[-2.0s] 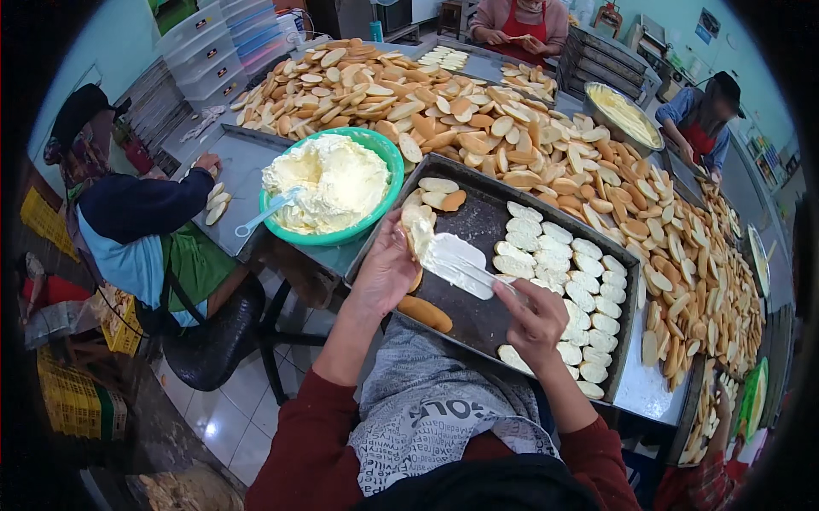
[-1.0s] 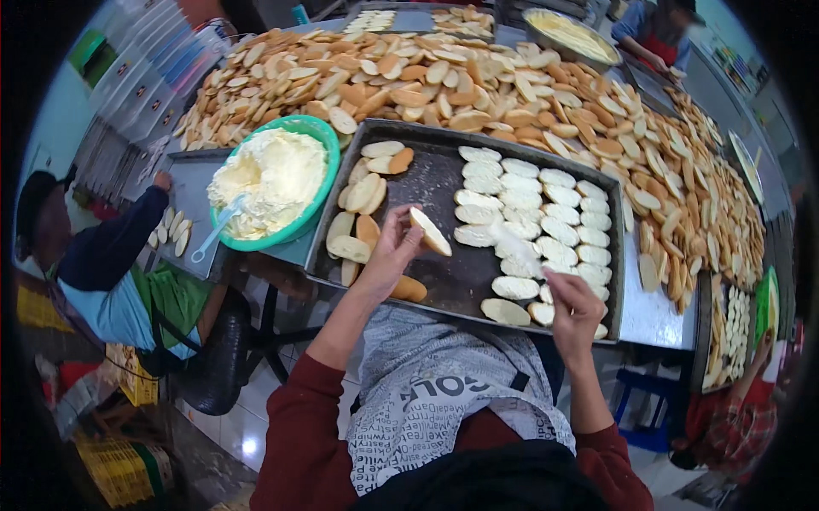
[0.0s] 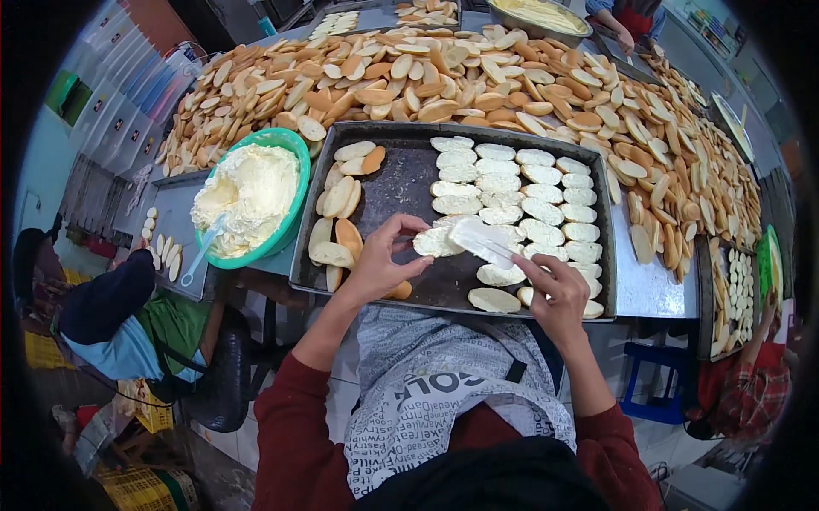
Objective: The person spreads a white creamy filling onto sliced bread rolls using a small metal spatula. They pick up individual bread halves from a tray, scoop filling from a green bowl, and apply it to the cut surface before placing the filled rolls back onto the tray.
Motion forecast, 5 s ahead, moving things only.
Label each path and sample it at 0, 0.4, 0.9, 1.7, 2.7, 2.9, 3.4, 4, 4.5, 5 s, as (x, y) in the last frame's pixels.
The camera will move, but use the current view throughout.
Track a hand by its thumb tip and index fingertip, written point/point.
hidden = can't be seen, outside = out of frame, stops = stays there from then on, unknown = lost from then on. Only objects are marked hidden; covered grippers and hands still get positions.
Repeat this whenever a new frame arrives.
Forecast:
small spatula: (488, 244) (525, 241) (516, 240) (264, 148) (285, 175) (280, 195) (312, 214) (321, 221) (351, 162) (521, 171)
oval bread roll half: (348, 238) (348, 238) (348, 238) (350, 222) (251, 233) (265, 223) (261, 228) (269, 228) (341, 241) (433, 276)
left hand: (428, 263)/(423, 231) (429, 266)/(426, 242) (401, 236)/(387, 219) (363, 235)/(340, 214) (245, 245)/(252, 225) (259, 237)/(263, 217) (258, 241)/(264, 220) (269, 238)/(268, 217) (341, 251)/(333, 213) (427, 292)/(423, 260)
right hand: (542, 286)/(521, 260) (565, 281)/(552, 254) (549, 272)/(542, 252) (304, 148)/(279, 142) (323, 180)/(314, 174) (328, 205)/(310, 193) (382, 210)/(338, 202) (391, 226)/(350, 219) (417, 190)/(383, 167) (546, 218)/(544, 196)

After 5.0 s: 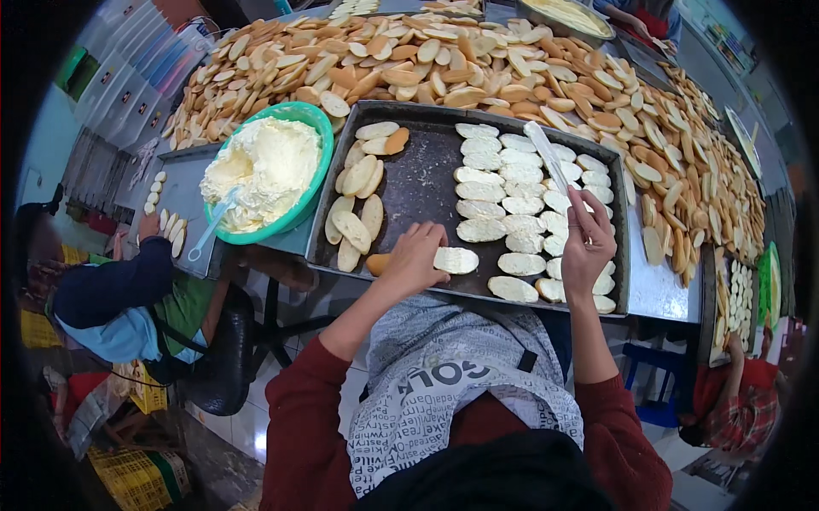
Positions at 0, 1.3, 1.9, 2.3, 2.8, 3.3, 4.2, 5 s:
small spatula: (550, 162) (485, 175) (416, 170) (299, 127) (307, 156) (312, 185) (332, 215) (350, 202)
oval bread roll half: (454, 261) (472, 253) stops
oval bread roll half: (352, 231) hidden (373, 199) (340, 225) (293, 225) (299, 205) (277, 207) (291, 213)
golden-crusted bread roll half: (380, 264) (404, 227) stops
left hand: (445, 277)/(443, 245) (392, 244)/(388, 221) (354, 198)/(380, 182) (323, 228)/(351, 209) (281, 236)/(299, 217) (285, 216)/(303, 196) (275, 219)/(280, 197) (295, 223)/(288, 197)
right hand: (571, 211)/(572, 189) (504, 216)/(500, 202) (451, 209)/(444, 192) (328, 131)/(316, 129) (340, 147)/(333, 146) (362, 197)/(339, 184) (416, 216)/(368, 206) (430, 215)/(387, 197)

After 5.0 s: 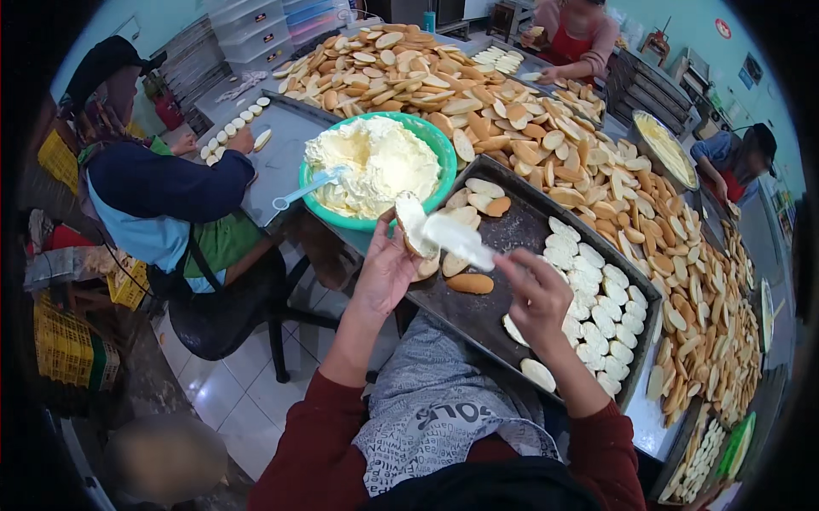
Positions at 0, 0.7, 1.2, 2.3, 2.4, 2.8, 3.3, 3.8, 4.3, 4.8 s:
small spatula: (462, 243) (486, 233) (564, 247) (604, 282) (597, 279) (462, 178) (414, 169) (435, 174) (438, 218) (454, 239)
oval bread roll half: (413, 225) (449, 248) (481, 292) (511, 346) stops
golden-crusted bread roll half: (470, 284) (470, 284) (470, 284) (473, 282) (473, 283) (455, 264) (418, 259) (389, 217) (413, 207) (409, 204)
left hand: (404, 233)/(401, 206) (429, 243)/(432, 219) (467, 299)/(468, 270) (465, 291)/(476, 274) (466, 291)/(473, 275) (452, 263)/(454, 250) (407, 261)/(414, 251) (374, 218)/(382, 207) (398, 213)/(410, 203) (399, 209)/(401, 196)
right hand: (517, 285)/(501, 256) (531, 287)/(517, 257) (586, 307)/(586, 274) (609, 328)/(617, 309) (601, 324)/(610, 305) (501, 212)/(488, 192) (438, 178)/(430, 168) (467, 190)/(456, 184) (484, 257)/(469, 233) (517, 280)/(497, 254)

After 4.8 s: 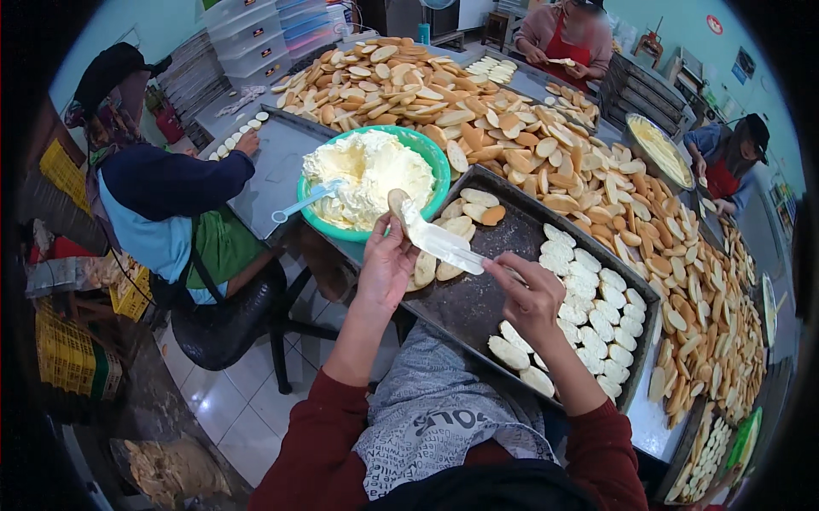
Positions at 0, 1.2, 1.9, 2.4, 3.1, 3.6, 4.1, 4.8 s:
small spatula: (448, 248) (633, 267) (638, 302) (625, 290) (575, 270) (581, 274) (576, 271) (516, 259)
golden-crusted bread roll half: (404, 215) (517, 232) (526, 218) stops
oval bread roll half: (480, 197) (480, 197) (480, 197) (480, 197) (480, 197) (482, 196) (491, 191) (471, 248)
small golden bread roll half: (493, 215) hidden hidden (483, 209) (455, 241) (440, 247) stops
left hand: (394, 220)/(397, 208) (515, 237)/(506, 217) (492, 224)/(495, 197) (476, 209)/(478, 197) (453, 248)/(447, 236) (470, 198)/(473, 191) (482, 189)/(491, 188) (455, 241)/(477, 237)
right hand: (511, 287)/(489, 261) (634, 312)/(643, 295) (631, 341)/(638, 329) (621, 332)/(627, 320) (579, 312)/(583, 297) (585, 318)/(589, 304) (579, 311)/(578, 297) (529, 306)/(528, 288)

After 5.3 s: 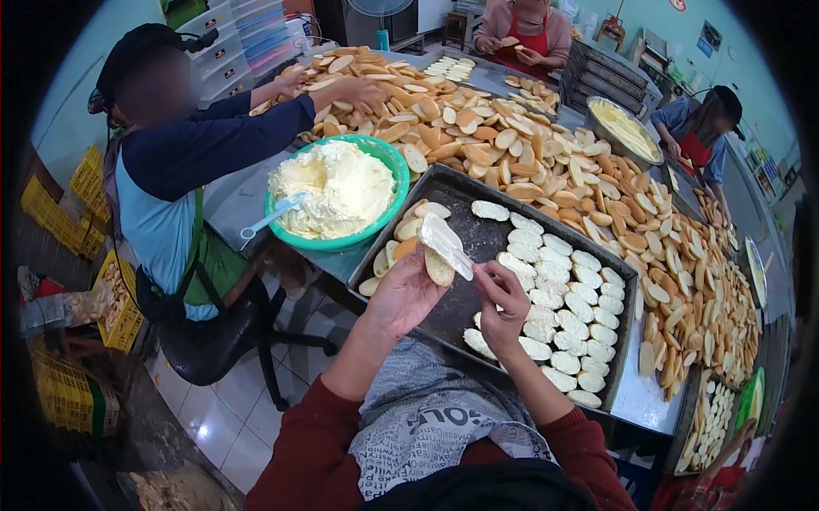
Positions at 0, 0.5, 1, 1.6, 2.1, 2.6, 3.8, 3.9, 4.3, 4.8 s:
small spatula: (449, 249) (468, 262) (461, 266) (528, 241) (588, 289) (584, 291) (472, 260) (477, 267) (484, 279) (487, 253)
oval bread roll half: (436, 261) (423, 247) (436, 262) (455, 251) (483, 233) (493, 223) stops
small golden bread roll half: (406, 249) (406, 249) (406, 249) (406, 249) (406, 249) hidden (453, 253) (446, 252) (444, 248) (463, 270)
left hand: (417, 249)/(437, 232) (406, 241)/(422, 222) (423, 250)/(430, 229) (434, 242)/(449, 236) (474, 244)/(468, 223) (455, 227)/(451, 203) (438, 246)/(450, 232) (429, 243)/(441, 230) (430, 245)/(431, 227) (446, 264)/(456, 239)
right hand: (483, 290)/(474, 269) (518, 310)/(504, 280) (506, 309)/(489, 288) (540, 287)/(540, 269) (584, 328)/(585, 317) (581, 330)/(582, 319) (506, 305)/(498, 282) (517, 308)/(505, 287) (529, 325)/(517, 298) (528, 300)/(515, 274)

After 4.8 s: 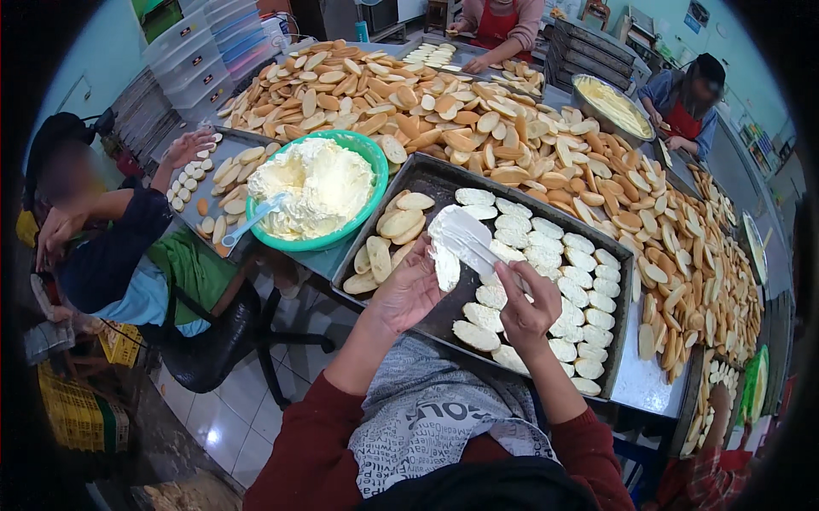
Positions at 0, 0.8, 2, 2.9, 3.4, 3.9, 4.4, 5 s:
small spatula: (470, 243) (466, 281) (557, 291) (502, 257) (364, 155) (353, 188) (381, 189) (397, 242)
small golden bread roll half: (444, 263) (430, 240) (479, 223) stops
long bread roll half: (402, 224) (402, 224) (402, 224) (408, 231) (396, 270) (358, 263) (338, 228) (349, 224)
left hand: (426, 257)/(437, 230) (422, 246)/(420, 217) (459, 219)/(453, 206) (397, 213)/(420, 216) (377, 266)/(405, 260) (342, 268)/(359, 254) (319, 236)/(335, 223) (331, 232)/(346, 216)
right hand: (516, 290)/(499, 264) (520, 328)/(502, 300) (571, 332)/(575, 311) (523, 295)/(524, 276) (395, 165)/(387, 160) (372, 187)/(369, 182) (410, 216)/(400, 207) (463, 267)/(433, 248)

